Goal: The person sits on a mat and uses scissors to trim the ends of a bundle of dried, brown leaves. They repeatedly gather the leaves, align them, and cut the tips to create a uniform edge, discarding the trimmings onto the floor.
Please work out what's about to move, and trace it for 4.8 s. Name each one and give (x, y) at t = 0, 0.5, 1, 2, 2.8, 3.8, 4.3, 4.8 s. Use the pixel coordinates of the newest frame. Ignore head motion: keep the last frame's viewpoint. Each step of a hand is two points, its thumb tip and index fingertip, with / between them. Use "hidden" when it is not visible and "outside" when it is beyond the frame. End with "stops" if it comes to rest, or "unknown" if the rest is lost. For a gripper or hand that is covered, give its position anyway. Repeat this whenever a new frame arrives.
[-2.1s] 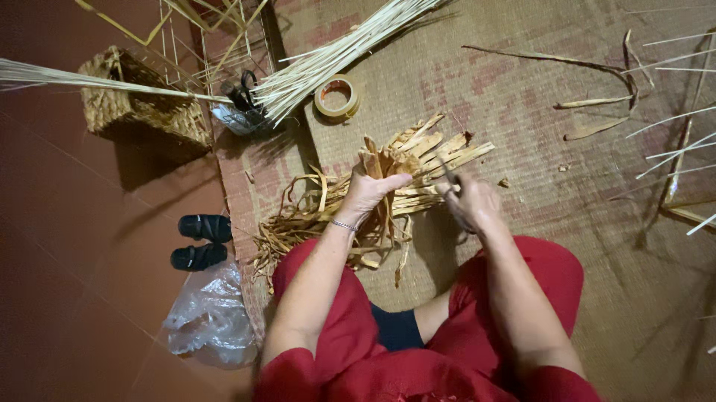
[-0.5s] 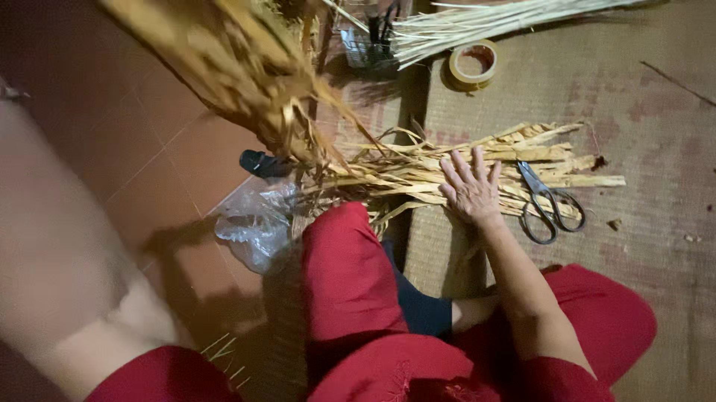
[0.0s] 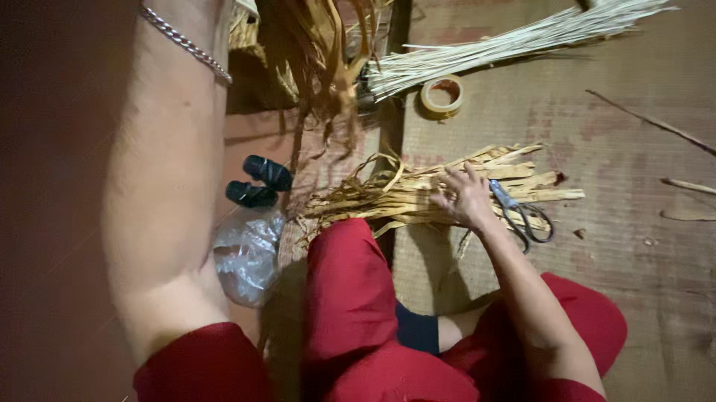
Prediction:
black metal scissors: (516, 212) (516, 212) (516, 212) (516, 212) (516, 212) (516, 212) (527, 207) (540, 217)
bundle of dried brown leaves: hidden (392, 72) (378, 49) (484, 110) (439, 169) (522, 176) (484, 156) (473, 148)
right hand: (432, 198)/(438, 171) (454, 102)/(459, 79) (534, 186)/(533, 172) (464, 192)/(458, 119) (580, 196)/(579, 186) (669, 170)/(677, 162) (514, 221)/(531, 202) (534, 227)/(557, 211)

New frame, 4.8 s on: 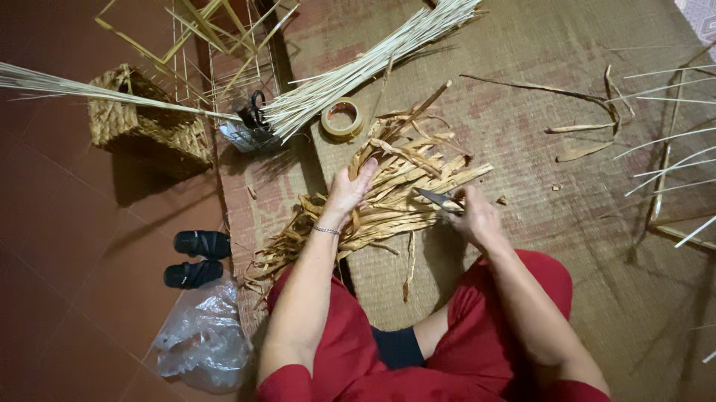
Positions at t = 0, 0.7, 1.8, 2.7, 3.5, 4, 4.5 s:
black metal scissors: (446, 204) (449, 183) (485, 173) (491, 185) (466, 182) (473, 182) (475, 179)
bundle of dried brown leaves: (367, 165) (374, 170) (384, 174) (380, 177) (392, 178) stops
left hand: (373, 162)/(366, 178) (385, 169)/(382, 167) (395, 178)/(389, 165) (385, 182)/(381, 164) (393, 185)/(392, 164) (402, 186)/(400, 167) (399, 187)/(401, 170)
right hand: (450, 212)/(461, 192) (458, 180)/(430, 167) (477, 176)/(463, 169) (504, 176)/(462, 174) (462, 192)/(443, 180) (474, 186)/(449, 181) (476, 184)/(451, 177)

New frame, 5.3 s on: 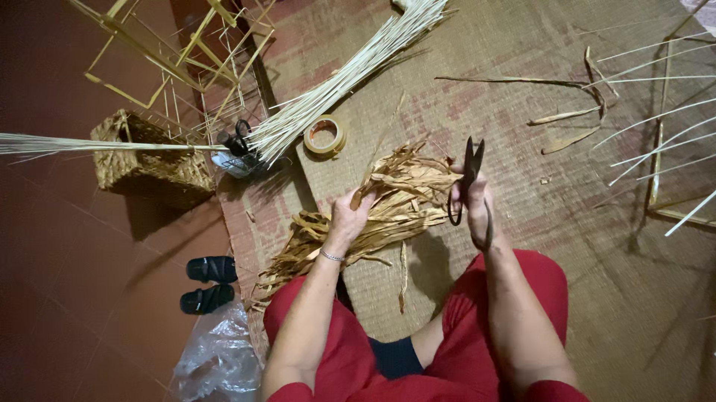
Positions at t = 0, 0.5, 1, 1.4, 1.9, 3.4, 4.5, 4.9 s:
black metal scissors: (470, 188) (435, 202) (435, 201) (441, 194) (447, 188) (496, 183) (445, 201) (453, 199)
left hand: (372, 196)/(370, 186) (381, 203)/(378, 192) (383, 207)/(377, 195) (381, 207)/(372, 194) (372, 198)/(369, 207) (375, 210)/(374, 203) (374, 213)/(374, 202) (367, 209)/(369, 202)
right hand: (484, 185)/(454, 170) (440, 203)/(417, 186) (424, 207)/(428, 184) (439, 199)/(433, 190) (434, 193)/(439, 169) (488, 166)/(475, 173) (454, 190)/(428, 200) (455, 196)/(434, 199)

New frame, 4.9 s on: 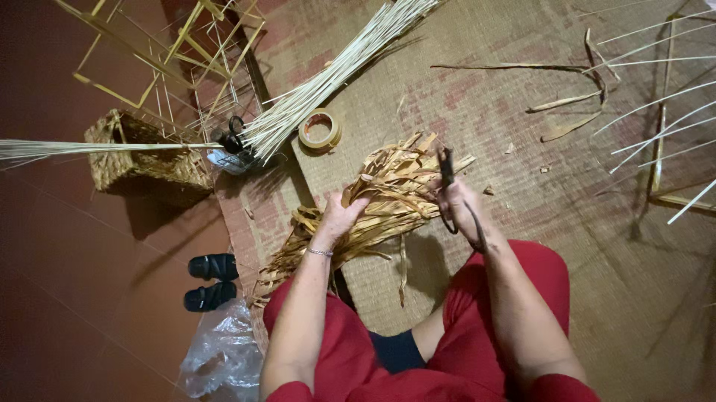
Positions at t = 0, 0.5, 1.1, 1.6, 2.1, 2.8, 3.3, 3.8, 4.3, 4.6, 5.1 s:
black metal scissors: (452, 191) (443, 193) (446, 202) (431, 209) (440, 199) (445, 193) (467, 189) (439, 205) (411, 216) (412, 215) (438, 200)
bundle of dried brown leaves: (357, 194) (358, 197) (359, 199) (362, 201) (364, 203) (362, 201) (357, 201) (337, 184) (347, 189) stops
left hand: (366, 201)/(367, 195) (374, 209)/(375, 196) (371, 209)/(373, 198) (373, 212)/(376, 199) (375, 215)/(380, 198) (368, 217)/(376, 197) (367, 212)/(370, 198) (349, 190)/(347, 186) (358, 194)/(355, 195) stops
right hand: (454, 188)/(433, 190) (445, 183)/(425, 193) (445, 185)/(426, 200) (443, 194)/(411, 209) (447, 186)/(425, 200) (451, 187)/(427, 190) (479, 185)/(451, 189) (451, 193)/(418, 203) (421, 203)/(394, 219) (419, 203)/(397, 215) (454, 193)/(422, 201)

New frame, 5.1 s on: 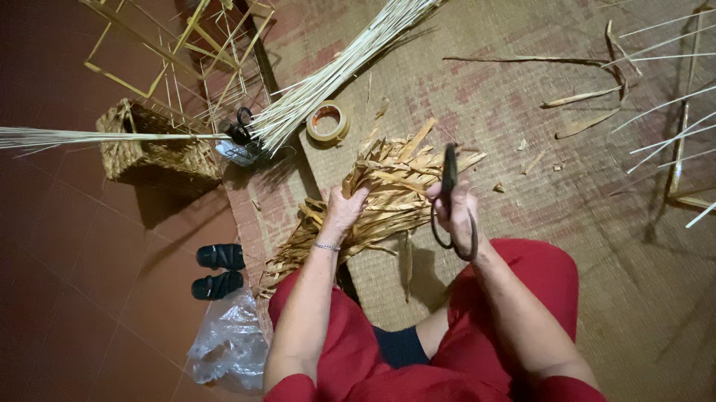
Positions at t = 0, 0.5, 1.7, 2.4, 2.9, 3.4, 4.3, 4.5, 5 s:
black metal scissors: (450, 195) (426, 207) (437, 200) (440, 197) (443, 195) (454, 185) (425, 207) (425, 209) (449, 198)
bundle of dried brown leaves: (357, 183) (363, 186) (364, 184) (365, 187) (364, 189) (353, 183) (346, 182) (346, 182) (333, 174)
left hand: (367, 188)/(365, 194) (373, 193)/(373, 192) (374, 192)/(373, 189) (379, 196)/(380, 189) (381, 199)/(381, 186) (370, 190)/(365, 191) (367, 194)/(362, 180) (369, 196)/(363, 181) (350, 188)/(346, 176)
right hand: (467, 188)/(433, 196) (439, 185)/(407, 210) (455, 179)/(417, 197) (451, 187)/(420, 194) (461, 180)/(427, 196) (455, 186)/(436, 187) (429, 195)/(411, 208) (432, 194)/(412, 210) (468, 182)/(432, 199)

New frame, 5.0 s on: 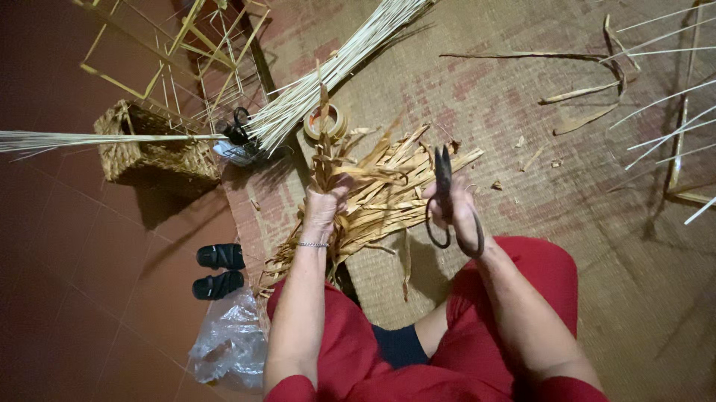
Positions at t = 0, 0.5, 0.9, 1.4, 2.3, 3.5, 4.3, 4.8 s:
black metal scissors: (445, 195) (413, 214) (421, 206) (448, 192) (423, 206) (427, 196) (442, 194) (418, 210)
bundle of dried brown leaves: (329, 173) (329, 173) (333, 175) (314, 169) (313, 170) (361, 183) (360, 178) (333, 153)
left hand: (346, 187)/(342, 175) (349, 183)/(346, 175) (355, 187)/(354, 177) (336, 175)/(333, 174) (336, 176)/(330, 179) (374, 189)/(373, 188) (370, 186)/(368, 195) (349, 165)/(341, 146)
right hand: (464, 179)/(428, 197) (425, 196)/(394, 219) (433, 191)/(405, 208) (467, 178)/(429, 190) (442, 183)/(407, 206) (421, 198)/(416, 188) (451, 188)/(424, 190) (426, 219)/(429, 205)

